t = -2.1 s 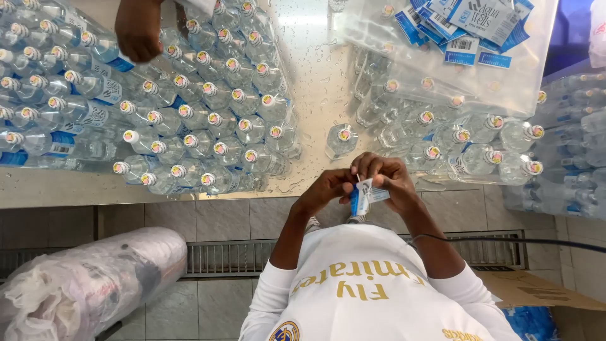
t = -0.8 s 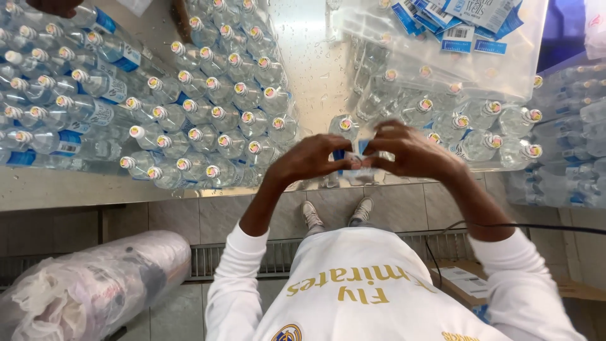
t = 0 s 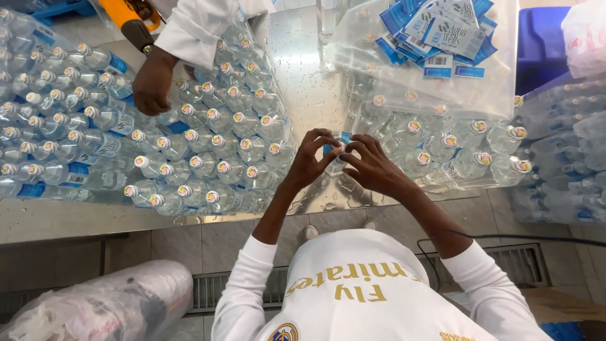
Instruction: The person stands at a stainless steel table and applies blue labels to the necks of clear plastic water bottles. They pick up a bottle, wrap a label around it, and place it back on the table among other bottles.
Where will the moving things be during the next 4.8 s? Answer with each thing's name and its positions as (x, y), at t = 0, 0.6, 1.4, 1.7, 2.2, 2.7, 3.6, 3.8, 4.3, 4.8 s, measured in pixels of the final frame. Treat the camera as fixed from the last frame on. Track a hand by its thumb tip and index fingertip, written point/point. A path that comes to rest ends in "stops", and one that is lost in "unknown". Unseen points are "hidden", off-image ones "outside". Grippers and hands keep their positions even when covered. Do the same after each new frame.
left hand: (341, 153)/(340, 145) (327, 148)/(326, 134) (328, 145)/(330, 139) (325, 149)/(323, 135) (327, 146)/(328, 136) (321, 152)/(326, 140) (323, 147)/(327, 137) (325, 147)/(331, 138) (330, 140)/(335, 132) (329, 141)/(339, 133)
right hand: (344, 171)/(341, 160) (350, 151)/(348, 139) (349, 151)/(337, 136) (345, 160)/(342, 136) (333, 158)/(341, 134) (333, 158)/(340, 136) (346, 172)/(348, 168) (352, 163)/(359, 157) (344, 156)/(356, 144) (341, 156)/(349, 136)

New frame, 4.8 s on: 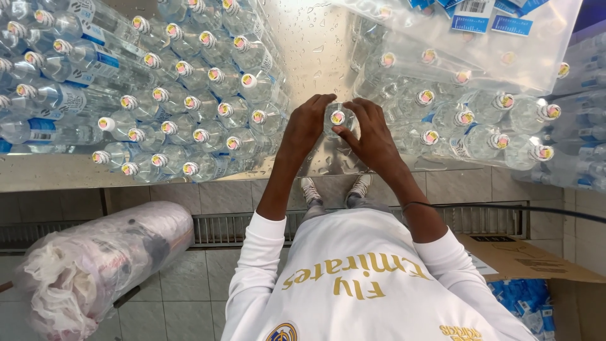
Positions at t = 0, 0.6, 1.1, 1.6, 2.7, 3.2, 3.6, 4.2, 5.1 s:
left hand: (323, 107)/(334, 98) (314, 131)/(316, 118) (320, 135)/(318, 131) (312, 135)/(313, 130) (313, 129)/(312, 108) (311, 118)/(321, 104) (311, 135)/(313, 130) (318, 143)/(318, 141) (317, 141)/(315, 140)
right hand: (335, 129)/(345, 104) (333, 143)/(353, 104) (329, 145)/(350, 102) (323, 145)/(339, 114) (351, 112)/(344, 104) (345, 105)/(338, 98) (341, 122)/(332, 113) (324, 135)/(327, 113) (324, 149)/(342, 101)

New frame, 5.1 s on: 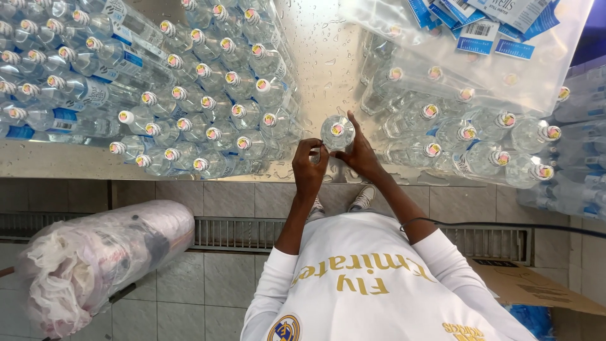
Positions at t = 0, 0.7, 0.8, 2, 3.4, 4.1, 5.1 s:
clear plastic water bottle: (337, 133) (334, 137) (334, 138) (285, 17) stops
clear plastic water bottle: (417, 152) (417, 152) (417, 152) (417, 152) (417, 152) (402, 150) (337, 126)
blue and white sleeve label: hidden hidden hidden hidden outside (326, 146) (323, 142)
left hand: (323, 146)/(321, 145) (318, 145)/(316, 140) (318, 145)/(316, 139) (269, 181)/(276, 173) (344, 160)/(352, 154) (316, 151)/(316, 143) (307, 150)/(304, 140)
right hand: (329, 154)/(349, 110) (328, 152)/(343, 126) (330, 151)/(343, 126) (301, 45)/(315, 16) outside (406, 159)/(416, 144) (340, 124)/(343, 95)

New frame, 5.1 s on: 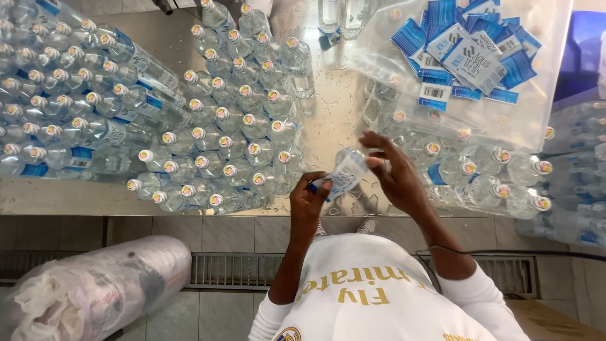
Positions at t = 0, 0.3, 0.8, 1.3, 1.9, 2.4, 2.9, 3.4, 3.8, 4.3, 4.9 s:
blue and white sleeve label: (345, 176) (344, 189) (354, 189) (381, 172) (370, 182) (372, 179) (378, 187) (382, 191) (387, 194) (393, 207) (366, 190)
left hand: (329, 184)/(326, 174) (330, 160)/(343, 169) (333, 150)/(342, 181) (375, 176)/(359, 156) (372, 175)/(362, 170) (363, 168)/(365, 177) (374, 174)/(368, 166) (378, 173)/(369, 168) (382, 176)/(373, 173) (390, 208)/(391, 188) (363, 189)/(364, 180)
right hand: (365, 160)/(363, 134) (344, 177)/(360, 181) (354, 178)/(360, 166) (375, 178)/(384, 160) (377, 176)/(376, 183) (383, 171)/(381, 186) (383, 176)/(386, 168) (381, 181)/(385, 170) (386, 179)/(386, 173) (395, 191)/(396, 194) (375, 196)/(377, 200)

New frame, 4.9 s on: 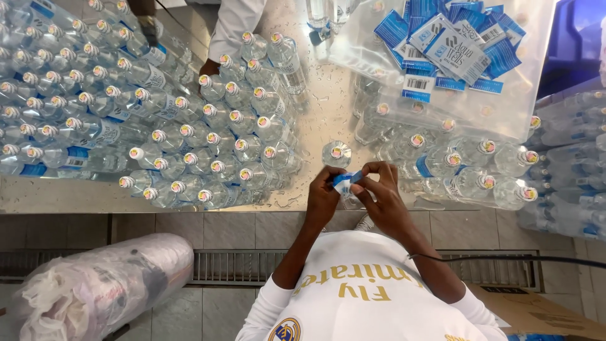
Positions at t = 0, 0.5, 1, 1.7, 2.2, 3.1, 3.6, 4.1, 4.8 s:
clear plastic water bottle: (336, 155) (336, 155) (336, 155) (335, 154) (336, 155) (336, 155) (337, 156) (337, 157) (320, 137)
blue and white sleeve label: (347, 183) (343, 186) (336, 150) (340, 150) (336, 159) hidden hidden hidden hidden
left hand: (345, 182)/(346, 173) (331, 172)/(326, 154) (316, 142)/(323, 131) (328, 140)/(332, 135) (322, 143)/(331, 137) (318, 146)/(329, 136) (320, 143)/(333, 139) (315, 160)/(319, 154) (309, 170)/(305, 158)
right hand: (353, 188)/(357, 192) (348, 210)/(354, 215) (342, 175)/(341, 173) (338, 181)/(332, 169) (347, 162)/(344, 149) (337, 170)/(350, 146) (339, 171)/(352, 147) (339, 173)/(356, 145) (317, 160)/(333, 133)

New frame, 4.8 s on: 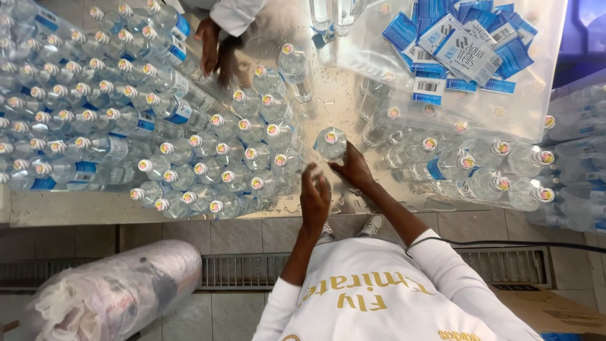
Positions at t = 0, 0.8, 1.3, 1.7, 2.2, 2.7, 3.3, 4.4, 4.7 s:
clear plastic water bottle: (330, 143) (304, 121) stops
clear plastic water bottle: (381, 128) (386, 127) (373, 159) (372, 164) (372, 170) stops
blue and white sleeve label: (471, 55) (471, 55) (474, 47) (364, 151) (372, 179) (369, 182) (364, 185) (378, 190) (377, 191)
left hand: (322, 177)/(317, 165) (403, 145)/(375, 114) (383, 178)/(364, 146) (335, 167)/(353, 150) (380, 171)/(379, 172) (369, 172)/(370, 198) (353, 163)/(368, 164) (378, 178)/(364, 171) (377, 178)/(370, 168)
right hand: (327, 165)/(343, 138) (475, 107)/(467, 92) (488, 63)/(479, 60) (403, 164)/(388, 156) (378, 169)/(382, 156) (368, 194)/(376, 210) (373, 183)/(379, 178) (380, 183)/(385, 179) (384, 184)/(389, 181)

